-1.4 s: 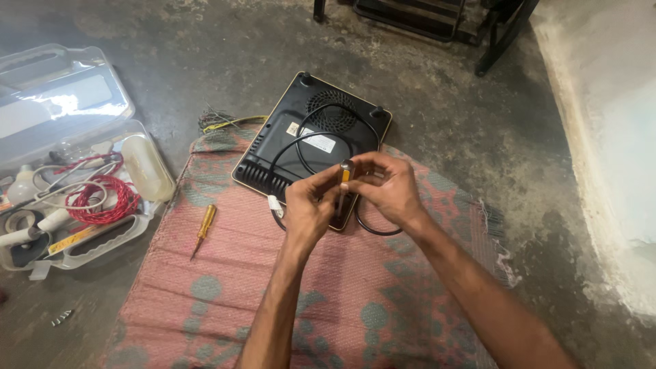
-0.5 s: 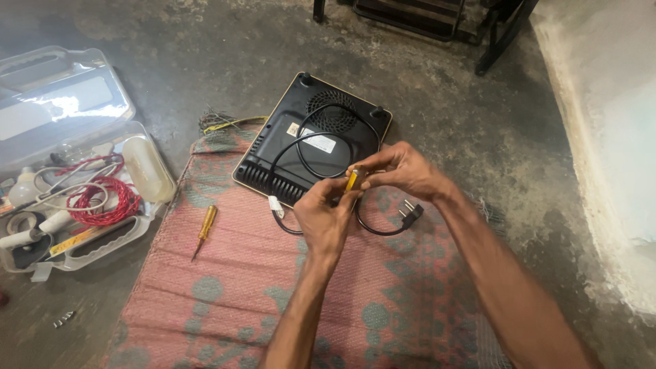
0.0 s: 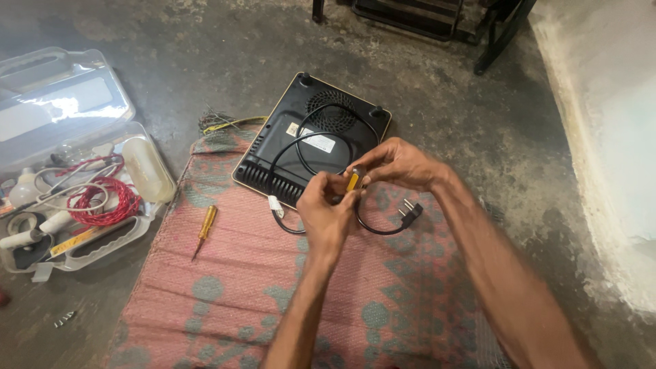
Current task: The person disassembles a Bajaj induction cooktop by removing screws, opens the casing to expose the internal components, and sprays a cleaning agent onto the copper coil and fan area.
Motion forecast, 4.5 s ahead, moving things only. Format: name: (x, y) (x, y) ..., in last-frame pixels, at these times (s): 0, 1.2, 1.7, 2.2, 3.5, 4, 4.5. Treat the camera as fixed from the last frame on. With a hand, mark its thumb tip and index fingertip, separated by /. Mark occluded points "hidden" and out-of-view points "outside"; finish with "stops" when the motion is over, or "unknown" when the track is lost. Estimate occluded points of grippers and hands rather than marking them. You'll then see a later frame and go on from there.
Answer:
left hand: (357, 188)/(346, 183) (347, 181)/(331, 186) (347, 178)/(330, 195) (351, 186)/(346, 165) (349, 188)/(345, 169) (351, 187)/(349, 176) (355, 191)/(351, 174)
right hand: (367, 180)/(352, 167) (345, 182)/(341, 163) (345, 180)/(330, 167) (353, 182)/(349, 155) (346, 184)/(347, 155) (339, 175)/(358, 165) (345, 178)/(358, 163)

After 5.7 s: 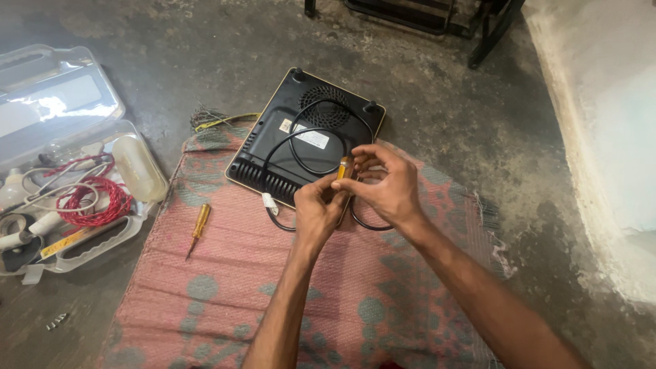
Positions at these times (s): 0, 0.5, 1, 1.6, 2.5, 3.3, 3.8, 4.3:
right hand: (337, 183)/(351, 154) (337, 180)/(346, 162) (347, 181)/(337, 149) (328, 181)/(357, 150) (343, 174)/(341, 151) (340, 170)/(348, 146) (346, 173)/(336, 147) (330, 179)/(334, 154)

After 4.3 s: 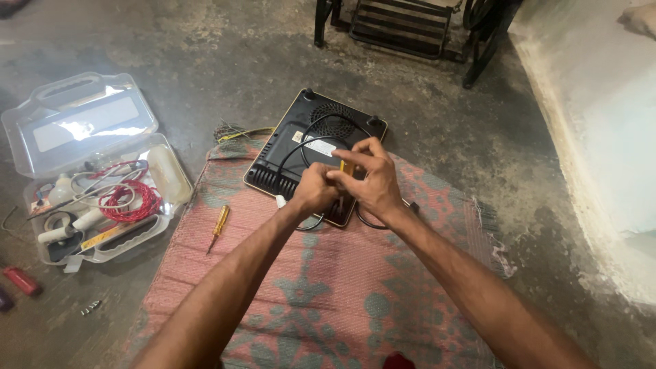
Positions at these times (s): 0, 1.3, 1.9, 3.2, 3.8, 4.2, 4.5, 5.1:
left hand: (346, 187)/(346, 183) (355, 185)/(358, 181) (355, 182)/(361, 178) (353, 182)/(360, 175) (360, 181)/(365, 170) (357, 180)/(366, 166) (352, 176)/(356, 175) (351, 177)/(353, 169)
right hand: (330, 176)/(333, 153) (343, 166)/(345, 145) (351, 166)/(347, 144) (350, 171)/(346, 152) (349, 161)/(355, 145) (352, 161)/(347, 143) (349, 167)/(341, 144) (341, 164)/(338, 142)

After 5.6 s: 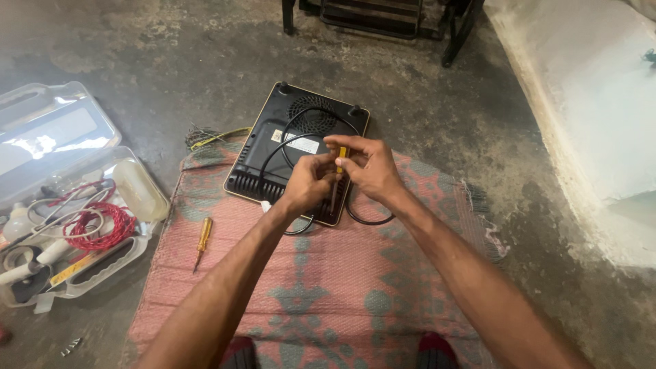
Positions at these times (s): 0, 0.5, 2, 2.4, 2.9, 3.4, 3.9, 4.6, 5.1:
left hand: (339, 176)/(348, 162) (348, 183)/(344, 174) (341, 180)/(344, 171) (336, 182)/(342, 169) (342, 188)/(339, 178) (336, 183)/(343, 171) (347, 192)/(346, 174) (338, 191)/(340, 179) (339, 188)/(343, 177)
right hand: (338, 160)/(326, 138) (330, 173)/(333, 143) (327, 168)/(327, 142) (329, 170)/(321, 148) (330, 177)/(338, 158) (338, 175)/(332, 158) (324, 177)/(328, 161) (339, 182)/(319, 160) (329, 176)/(334, 163)

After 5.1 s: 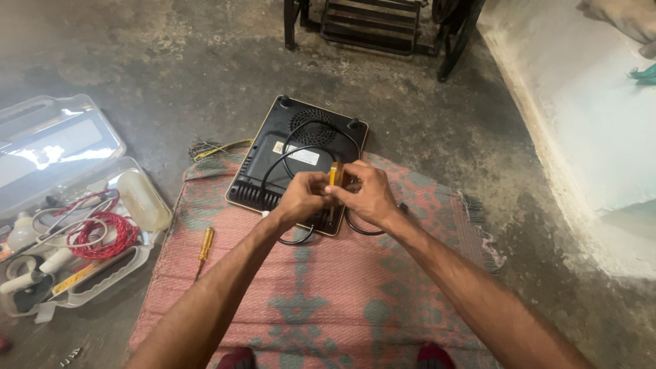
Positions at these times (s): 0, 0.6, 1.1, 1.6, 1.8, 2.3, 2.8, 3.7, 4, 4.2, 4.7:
right hand: (327, 188)/(331, 174) (324, 199)/(334, 180) (325, 195)/(328, 169) (326, 195)/(329, 174) (322, 192)/(331, 174) (327, 188)/(323, 163) (316, 191)/(320, 164) (322, 188)/(329, 170) (332, 182)/(329, 156) (326, 184)/(323, 159) (324, 188)/(325, 162)

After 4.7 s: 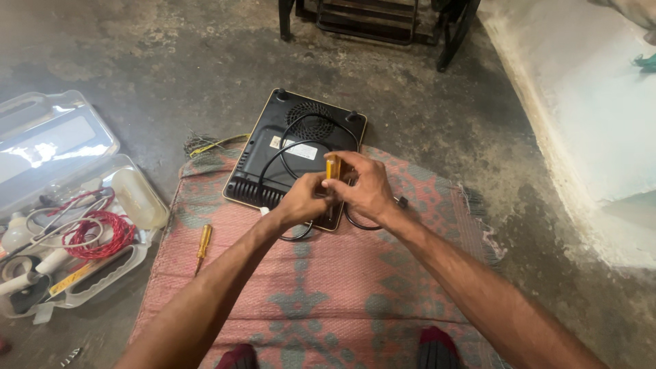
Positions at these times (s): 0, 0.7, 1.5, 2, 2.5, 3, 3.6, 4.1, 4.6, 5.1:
left hand: (338, 197)/(341, 186) (335, 194)/(333, 185) (334, 199)/(331, 197) (333, 198)/(335, 197) (337, 201)/(332, 195) (332, 199)/(334, 199) (331, 203)/(337, 201) (335, 200)/(332, 196) stops
right hand: (326, 183)/(326, 156) (323, 186)/(330, 169) (321, 189)/(326, 167) (328, 182)/(326, 155) (322, 190)/(328, 172) (328, 181)/(321, 154) (330, 186)/(327, 158) (326, 191)/(328, 170) (336, 187)/(328, 161) (332, 193)/(332, 170)

